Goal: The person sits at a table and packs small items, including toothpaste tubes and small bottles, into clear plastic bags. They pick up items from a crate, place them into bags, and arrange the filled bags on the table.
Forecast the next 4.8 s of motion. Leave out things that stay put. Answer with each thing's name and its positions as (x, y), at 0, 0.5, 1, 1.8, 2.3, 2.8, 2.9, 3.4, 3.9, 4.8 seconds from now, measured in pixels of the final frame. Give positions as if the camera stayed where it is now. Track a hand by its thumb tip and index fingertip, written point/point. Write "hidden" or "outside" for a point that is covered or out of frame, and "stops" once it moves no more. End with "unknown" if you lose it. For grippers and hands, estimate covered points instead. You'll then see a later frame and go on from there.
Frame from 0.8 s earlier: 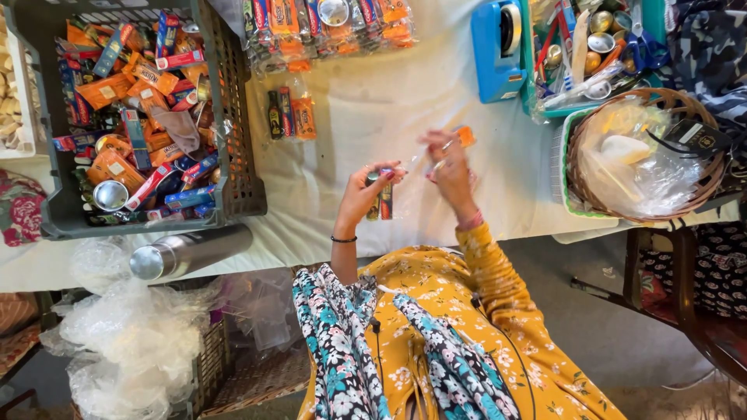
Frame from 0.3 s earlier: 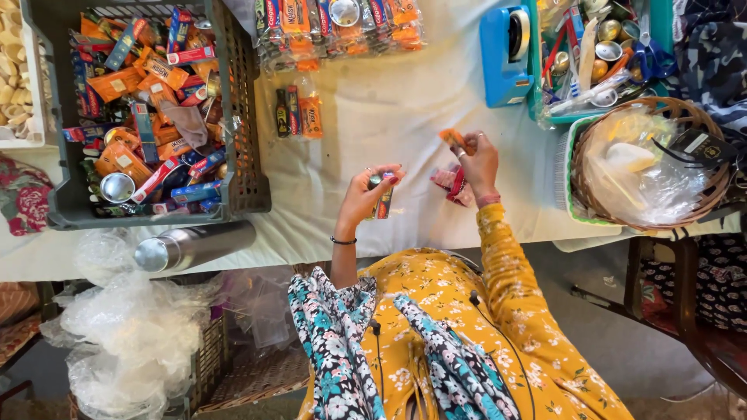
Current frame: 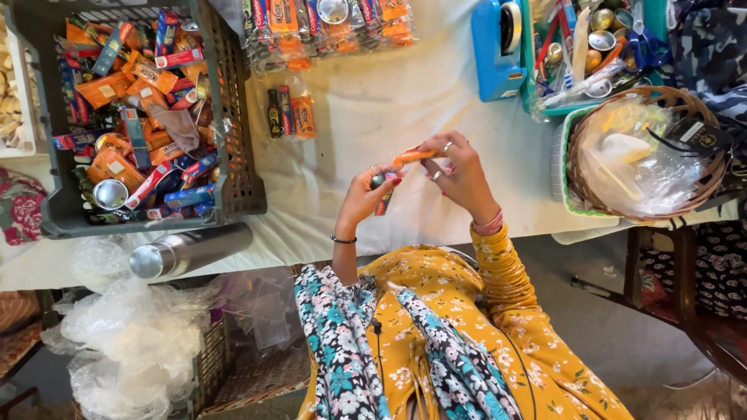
clear plastic bag with toothpaste and small bottle: (382, 194) (388, 189) (390, 200) (400, 156) (392, 141) (394, 137) (387, 135) (318, 130) (289, 128) (281, 111)
small orange packet: (412, 156) (417, 184) (407, 197) (415, 167) (412, 147) (410, 144) (402, 141) (332, 137) (299, 132) (292, 115)
left hand: (395, 178)/(399, 168) (404, 190)/(409, 179) (393, 187)/(401, 178) (377, 173)/(388, 146) (395, 166)/(381, 140) (383, 161)/(383, 134) (375, 161)/(376, 133) (304, 153)/(305, 148) (274, 148)/(272, 142) (305, 157)/(282, 156)
right hand: (428, 160)/(426, 146) (436, 182)/(420, 177) (421, 190)/(413, 181) (433, 177)/(425, 169) (438, 162)/(436, 153) (435, 170)/(421, 142) (426, 170)/(413, 133) (354, 162)/(338, 124) (324, 163)/(311, 125) (393, 180)/(407, 153)

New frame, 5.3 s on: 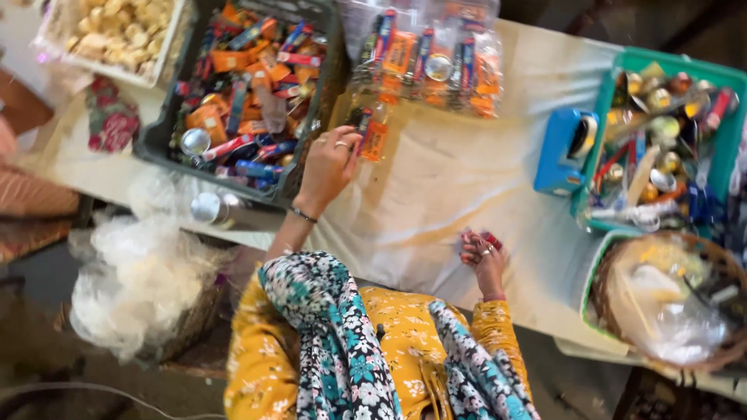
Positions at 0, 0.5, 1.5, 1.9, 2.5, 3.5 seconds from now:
small red toothpaste box: (298, 60) (298, 60) (257, 22) (259, 36) (291, 91) (423, 203)
left hand: (352, 147)/(352, 133) (249, 105)/(230, 95) (270, 50)/(246, 42) (269, 60)/(255, 46) (288, 109)/(280, 99) (431, 219)/(431, 205)
right hand: (480, 242)/(473, 238) (477, 243)/(470, 239) (474, 257)/(467, 254) (470, 250)/(463, 247) (469, 246)/(463, 242) (475, 228)/(478, 218)

